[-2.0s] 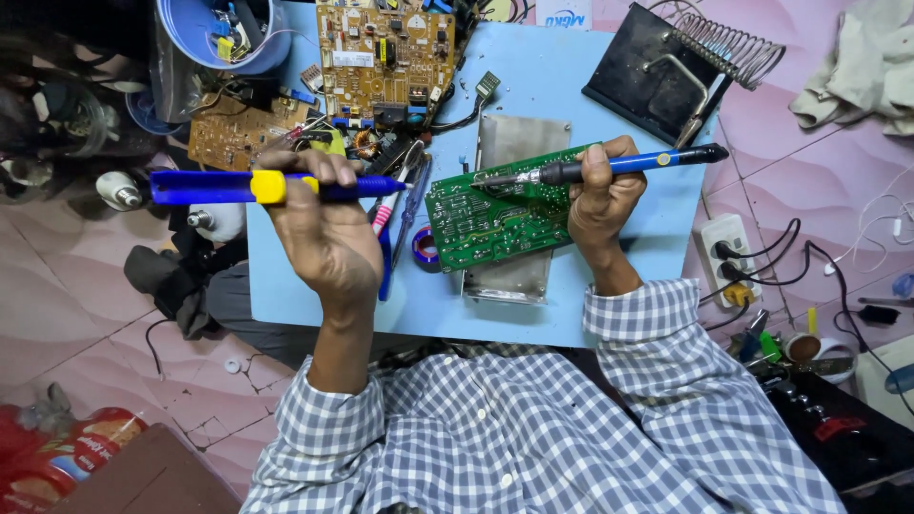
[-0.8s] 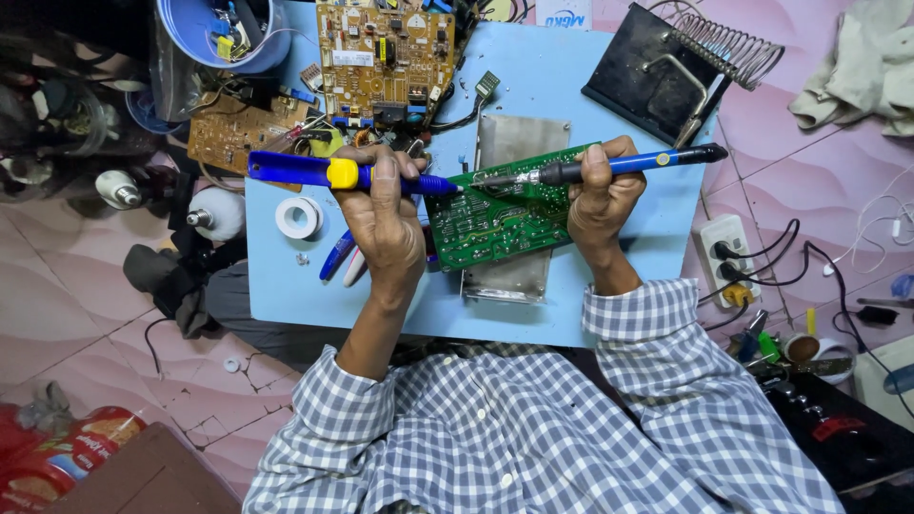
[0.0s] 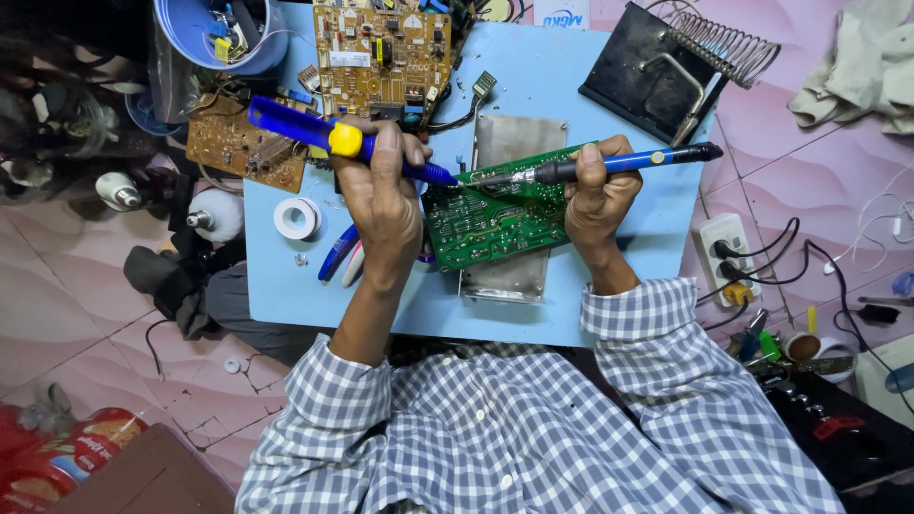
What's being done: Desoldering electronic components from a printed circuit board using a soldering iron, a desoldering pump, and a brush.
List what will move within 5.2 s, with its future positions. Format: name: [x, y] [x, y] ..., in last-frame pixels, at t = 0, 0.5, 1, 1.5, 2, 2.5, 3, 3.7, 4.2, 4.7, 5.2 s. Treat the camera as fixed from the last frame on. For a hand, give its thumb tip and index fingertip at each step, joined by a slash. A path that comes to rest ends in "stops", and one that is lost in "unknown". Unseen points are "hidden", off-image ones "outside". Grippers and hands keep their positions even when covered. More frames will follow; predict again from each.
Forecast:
blue and yellow desoldering pump: [358, 146] [393, 90] [398, 87] [398, 86] [385, 98] [283, 138] [273, 156] [356, 136] [383, 147] [379, 200] [303, 212]
left hand: [389, 135]/[374, 125] [426, 90]/[418, 84] [432, 89]/[420, 80] [432, 87]/[421, 82] [416, 95]/[407, 88] [221, 133]/[304, 132] [284, 149]/[293, 130] [392, 128]/[374, 117] [423, 143]/[406, 138] [416, 179]/[399, 181] [352, 195]/[322, 188]

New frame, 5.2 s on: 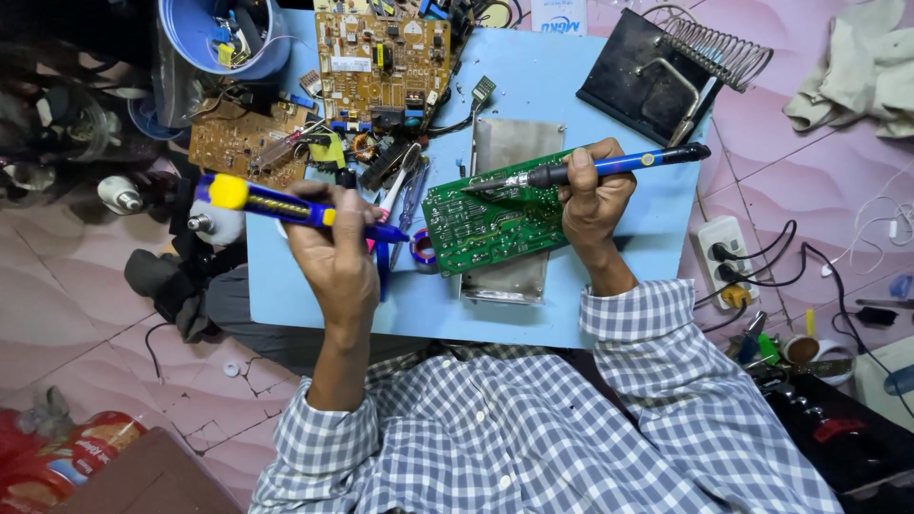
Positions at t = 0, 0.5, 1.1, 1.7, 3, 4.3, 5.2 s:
blue and yellow desoldering pump: [306, 213] [401, 205] [399, 206] [399, 206] [399, 206] [402, 205] [378, 204]
left hand: [354, 196]/[325, 189] [436, 228]/[410, 216] [436, 222]/[413, 211] [438, 222]/[414, 211] [435, 224]/[414, 212] [436, 222]/[414, 210] [426, 213]/[396, 198]

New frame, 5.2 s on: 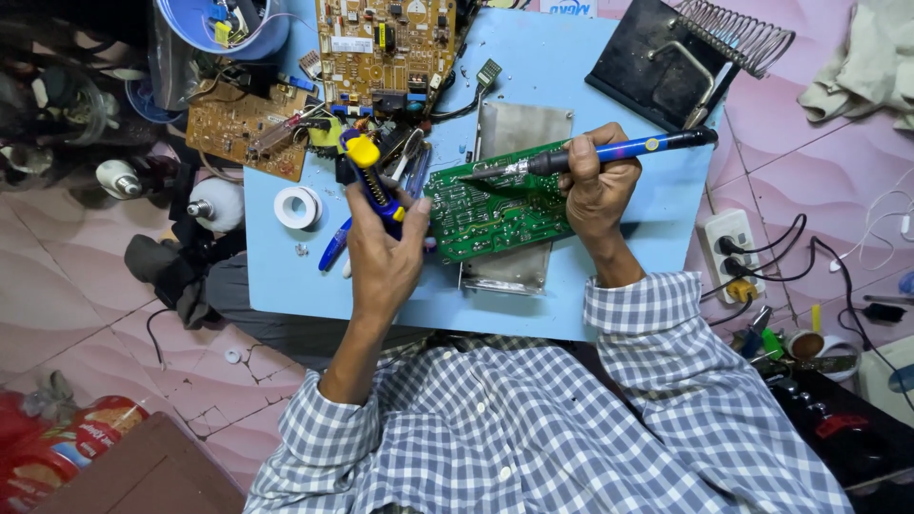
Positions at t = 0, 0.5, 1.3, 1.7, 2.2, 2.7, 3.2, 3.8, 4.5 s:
blue and yellow desoldering pump: [378, 190] [313, 200] [286, 209] [294, 199] [329, 201] [305, 195] [414, 187] stops
left hand: [427, 199]/[397, 184] [350, 194]/[326, 167] [298, 203]/[304, 190] [327, 184]/[308, 176] [364, 187]/[346, 182] [352, 198]/[338, 189] [447, 206]/[422, 205] [446, 204]/[423, 201] [447, 202]/[423, 197]

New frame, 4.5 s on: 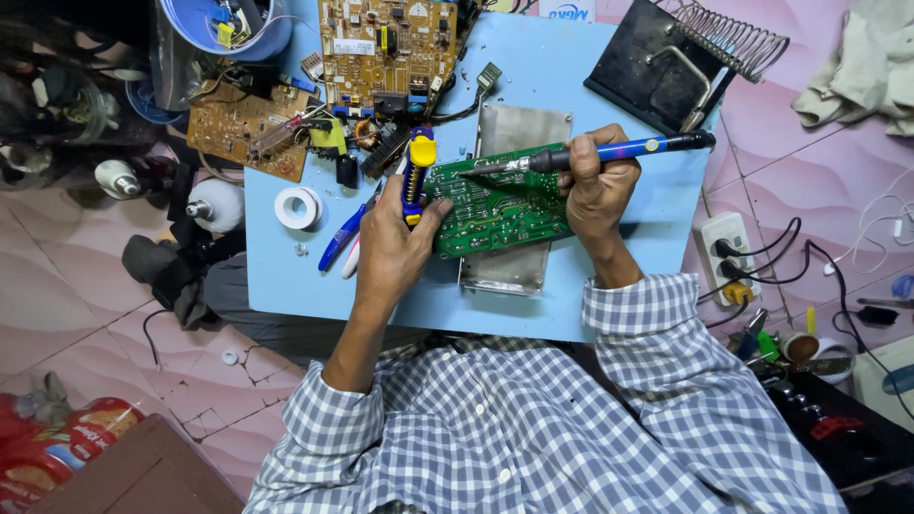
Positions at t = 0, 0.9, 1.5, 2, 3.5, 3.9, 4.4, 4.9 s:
blue and yellow desoldering pump: [414, 186] [415, 185] [384, 183] [289, 215] [399, 252] [398, 251] [395, 249] [287, 263]
left hand: [448, 203]/[424, 197] [448, 202]/[425, 198] [432, 198]/[395, 175] [319, 204]/[298, 189] [424, 246]/[404, 237] [424, 247]/[404, 238] [420, 244]/[400, 236] [327, 249]/[298, 249]

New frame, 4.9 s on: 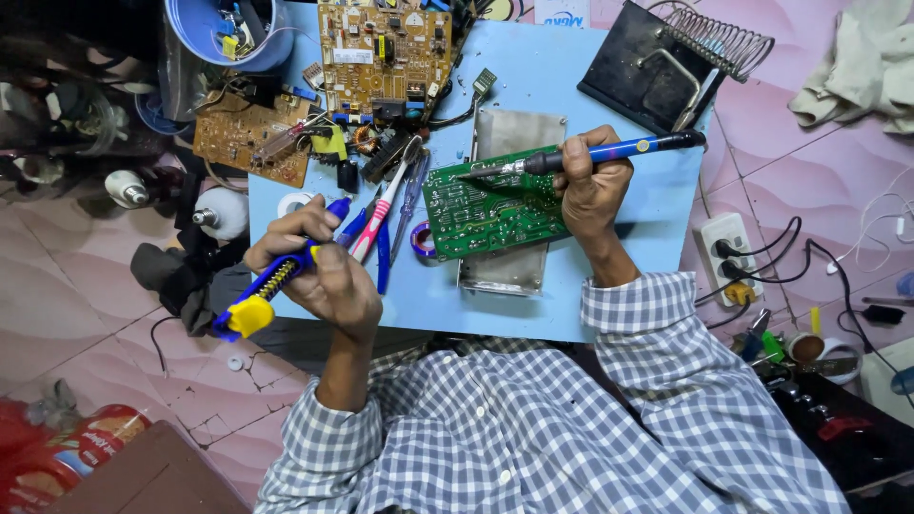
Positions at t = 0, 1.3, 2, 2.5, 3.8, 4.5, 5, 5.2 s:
blue and yellow desoldering pump: [288, 266] [384, 259] [398, 256] [407, 257] [330, 235] [337, 228] stops
left hand: [327, 251]/[299, 252] [413, 251]/[386, 246] [426, 247]/[402, 244] [438, 244]/[413, 242] [350, 221]/[346, 200] [361, 213]/[340, 204] stops

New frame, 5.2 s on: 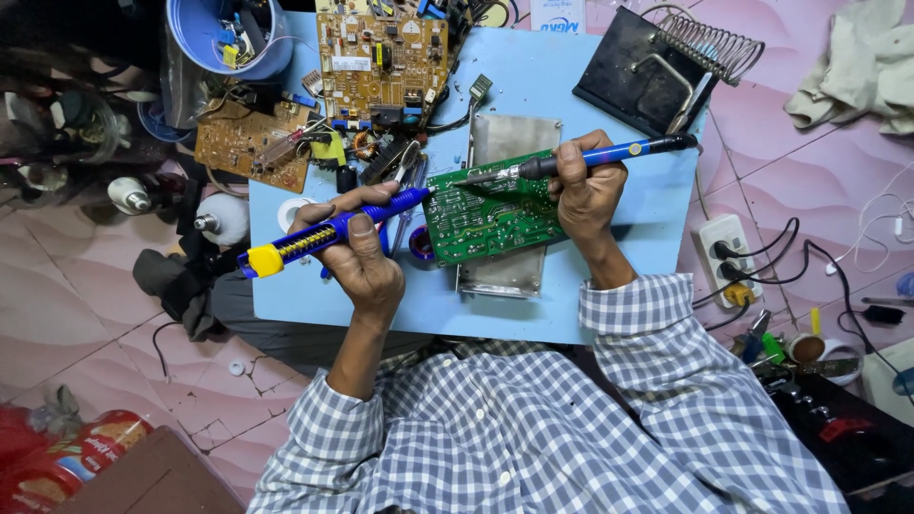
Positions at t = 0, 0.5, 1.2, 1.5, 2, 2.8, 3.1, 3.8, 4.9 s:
blue and yellow desoldering pump: [337, 231] [278, 220] [279, 222] [311, 196] [353, 185] [367, 187] [366, 189] [304, 218] [314, 185]
left hand: [360, 216]/[338, 207] [307, 206]/[278, 180] [280, 215]/[292, 196] [324, 187]/[318, 174] [371, 175]/[370, 165] [394, 175]/[393, 166] [394, 177]/[389, 171] [341, 196]/[321, 192] [243, 216]/[347, 190]

